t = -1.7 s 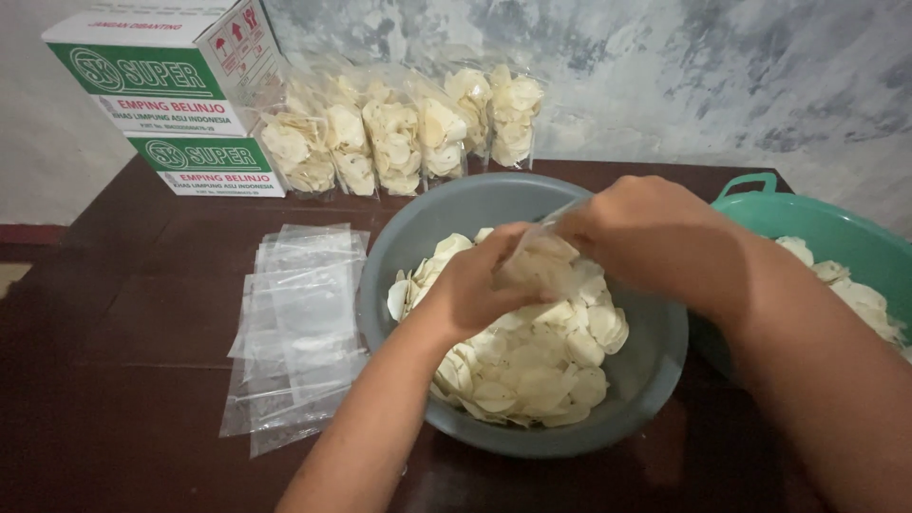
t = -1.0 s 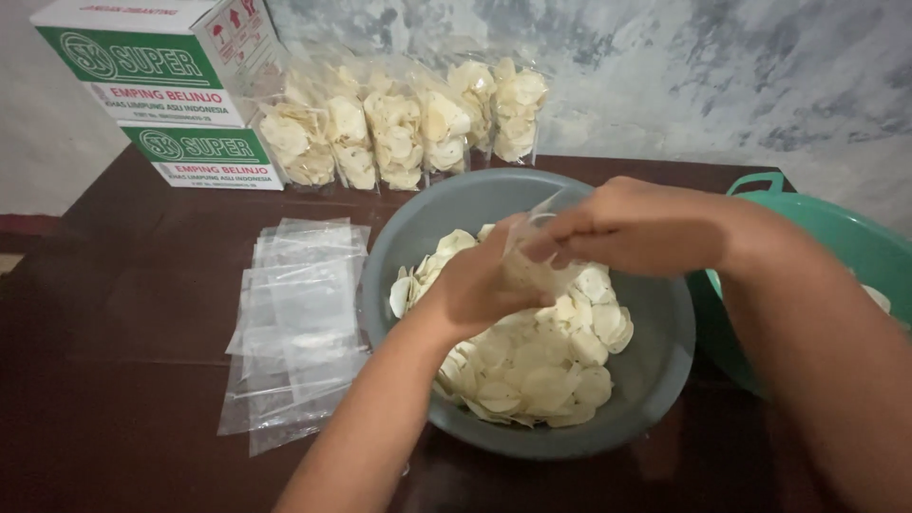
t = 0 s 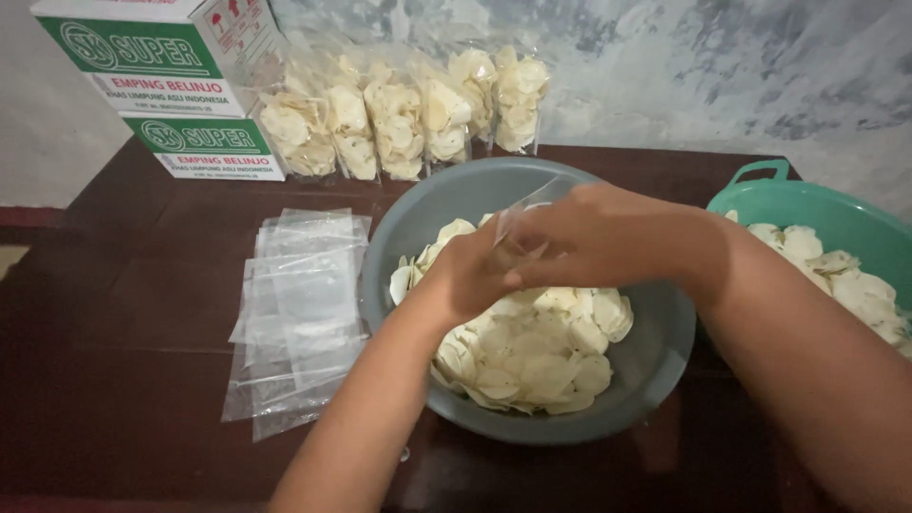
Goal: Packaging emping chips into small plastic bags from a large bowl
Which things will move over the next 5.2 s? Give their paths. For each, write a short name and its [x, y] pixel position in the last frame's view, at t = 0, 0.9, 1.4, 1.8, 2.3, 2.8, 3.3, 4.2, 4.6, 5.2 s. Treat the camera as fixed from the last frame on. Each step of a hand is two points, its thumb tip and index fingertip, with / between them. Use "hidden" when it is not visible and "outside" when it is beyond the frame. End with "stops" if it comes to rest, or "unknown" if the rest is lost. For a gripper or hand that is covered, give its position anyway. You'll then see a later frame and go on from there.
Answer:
clear zip bag of chips: [527, 242] [528, 238] [533, 232] [540, 238] [546, 239] [530, 248] [517, 247] [481, 198] [484, 205] [496, 198]
small handful of emping chips: hidden hidden [566, 219] [557, 188] hidden hidden hidden hidden hidden hidden
left hand: [548, 284]/[522, 225] [547, 280]/[514, 207] [529, 277]/[505, 213] [537, 292]/[515, 211] [541, 290]/[519, 196] [532, 253]/[521, 204] [497, 187]/[529, 192] [510, 227]/[473, 147] [510, 235]/[487, 180] [498, 236]/[472, 167]
right hand: [515, 288]/[518, 257] [444, 363]/[468, 352] [610, 246]/[600, 231] [598, 194]/[588, 180] [619, 204]/[592, 208] [575, 236]/[566, 236] [544, 230]/[538, 219] [495, 183]/[508, 174] [497, 177]/[512, 169] [522, 137]/[519, 153]

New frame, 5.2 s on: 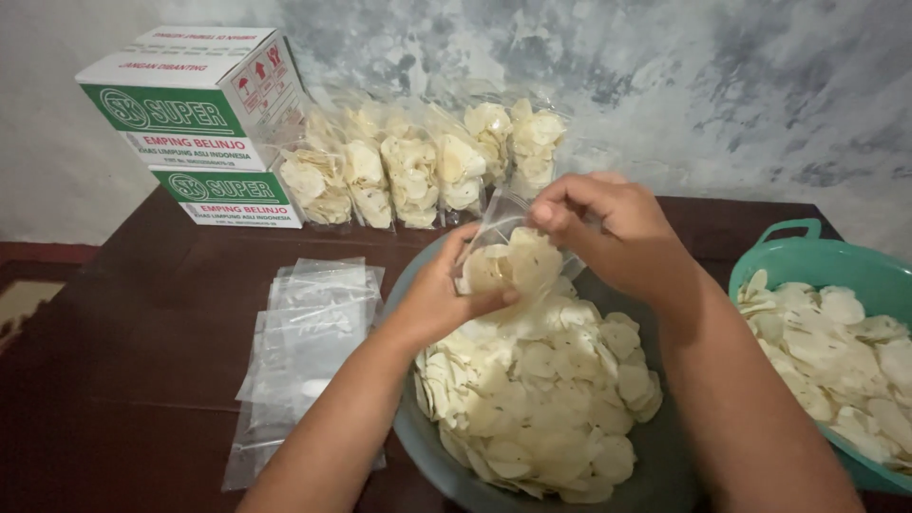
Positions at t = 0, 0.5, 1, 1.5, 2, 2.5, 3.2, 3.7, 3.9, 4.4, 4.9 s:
clear zip bag of chips: [513, 265] [509, 269] [502, 262] [496, 252] [500, 260] [506, 264] [513, 274] [551, 281] [546, 287] [546, 297] [541, 287]
left hand: [515, 302]/[490, 229] [507, 287]/[489, 228] [515, 298]/[486, 230] [506, 290]/[490, 240] [505, 290]/[487, 242] [504, 303]/[484, 254] [545, 316]/[524, 239] [556, 330]/[514, 239] [551, 329]/[528, 257] [552, 333]/[529, 248] [539, 324]/[515, 252]
right hand: [538, 211]/[535, 224] [532, 228]/[537, 240] [519, 253]/[530, 249] [518, 250]/[535, 253] [526, 245]/[548, 247] [541, 233]/[534, 244] [531, 263]/[547, 244] [558, 276]/[562, 231] [567, 286]/[560, 252] [538, 270]/[556, 273] [542, 221]/[557, 236]

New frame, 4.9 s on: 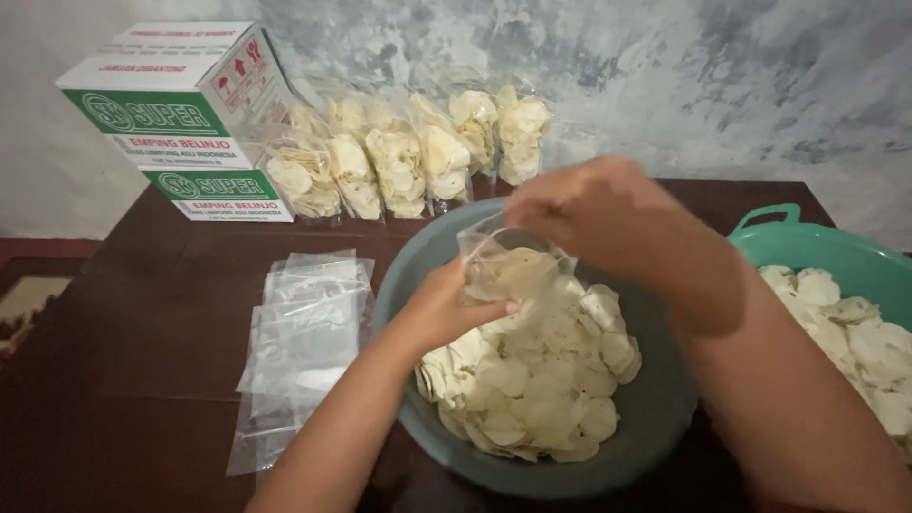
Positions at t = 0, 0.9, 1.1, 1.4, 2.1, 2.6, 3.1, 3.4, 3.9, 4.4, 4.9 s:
clear zip bag of chips: [516, 278] [483, 309] [490, 278] [478, 268] [493, 276] [486, 279] [481, 287] [479, 287] [479, 288] [479, 285] [491, 277]
left hand: [515, 312]/[493, 244] [467, 341]/[462, 279] [491, 309]/[475, 247] [476, 305]/[457, 251] [488, 322]/[483, 234] [487, 329]/[481, 263] [490, 341]/[483, 254] [495, 322]/[493, 274] [509, 323]/[492, 256] [506, 326]/[492, 261] [492, 302]/[478, 257]
right hand: [511, 217]/[527, 230] [544, 360]/[555, 340] [541, 351]/[552, 344] [549, 318]/[533, 304] [520, 223]/[498, 217] [512, 250]/[500, 242] [499, 267]/[484, 260] [519, 279]/[499, 271] [492, 277]/[505, 281] [494, 282]/[511, 284] [564, 280]/[579, 282]

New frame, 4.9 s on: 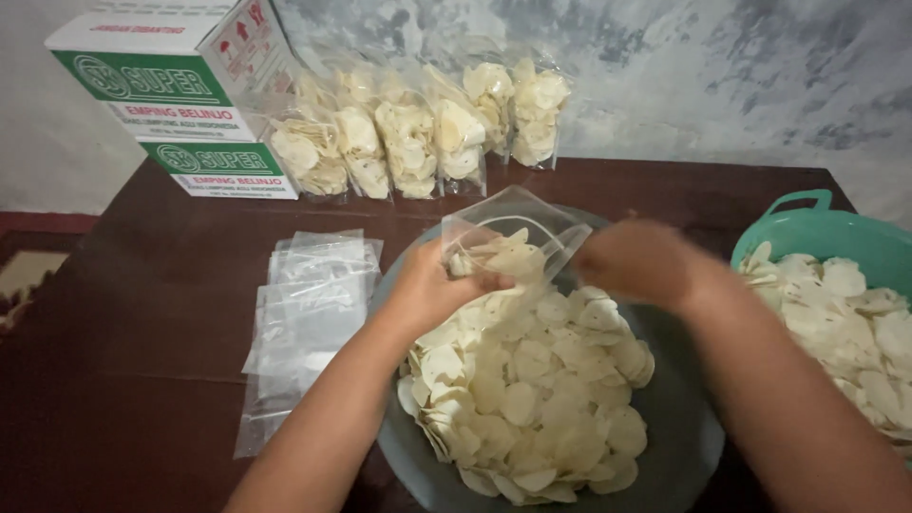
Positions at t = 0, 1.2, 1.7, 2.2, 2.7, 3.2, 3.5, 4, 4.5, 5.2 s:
clear zip bag of chips: [510, 262] [510, 263] [518, 272] [513, 275] [506, 271] [501, 268] [501, 272] [501, 245] [486, 260] [483, 268]
small handful of emping chips: hidden hidden [542, 227] [525, 269] hidden hidden hidden hidden hidden hidden
left hand: [511, 290]/[496, 240] [518, 299]/[499, 240] [516, 311]/[503, 240] [522, 323]/[514, 243] [524, 308]/[513, 256] [531, 313]/[511, 243] [534, 318]/[516, 241] [506, 275]/[488, 211] [488, 258]/[480, 231] [481, 243]/[474, 235]
right hand: [585, 267]/[600, 270] [594, 308]/[569, 283] [567, 218]/[558, 205] [546, 260]/[566, 254] [554, 266]/[555, 264] [516, 268]/[535, 276] [531, 272]/[551, 277] [551, 219]/[541, 134] [513, 241]/[495, 224] [507, 237]/[504, 247]

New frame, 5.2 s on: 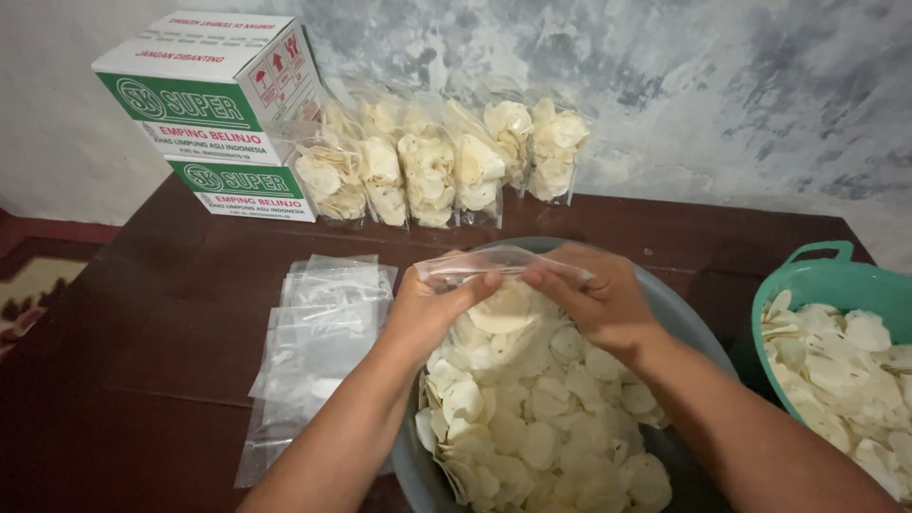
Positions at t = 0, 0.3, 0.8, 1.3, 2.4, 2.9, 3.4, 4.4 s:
clear zip bag of chips: [502, 305] [497, 310] [501, 316] [506, 306] [489, 238] [498, 244] [495, 248] [509, 244]
left hand: [501, 280]/[493, 272] [497, 281]/[489, 277] [503, 286]/[493, 284] [472, 265]/[467, 267] [448, 243]/[434, 239] [475, 258]/[463, 225] [493, 280]/[474, 229] [515, 320]/[485, 219]
right hand: [527, 275]/[523, 285] [529, 274]/[521, 282] [522, 284]/[529, 294] [533, 278]/[544, 291] [524, 340]/[536, 205] [501, 325]/[515, 215] [548, 308]/[521, 219] [538, 271]/[530, 211]

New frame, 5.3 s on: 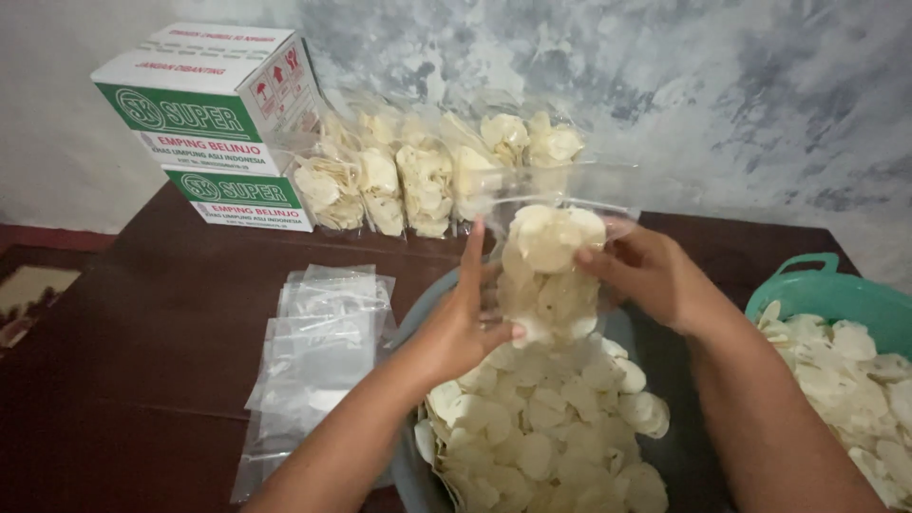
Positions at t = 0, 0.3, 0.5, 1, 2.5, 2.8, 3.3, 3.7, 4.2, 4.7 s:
clear zip bag of chips: [553, 259] [609, 139] [598, 152] [546, 174] [570, 142] stops
empty clear zip bag: [319, 359] [319, 359] [319, 359] [319, 359] [319, 359] [351, 305] [260, 293] [504, 251] [562, 248] [542, 251]
left hand: [518, 329]/[469, 217] [521, 224]/[514, 161] [498, 207]/[515, 143] [516, 185]/[526, 167] [424, 311]/[375, 249] [415, 305]/[358, 243] [324, 215]/[336, 179] [523, 175]/[552, 144] [569, 200]/[562, 168] [586, 234]/[556, 180]
right hand: [585, 260]/[584, 230] [641, 144]/[659, 113] [612, 148]/[638, 132] [555, 180]/[572, 168] [535, 307]/[536, 273] [533, 315]/[521, 288] [538, 271]/[532, 224] [615, 216]/[604, 210] [620, 265]/[623, 257] [595, 261]/[608, 264]

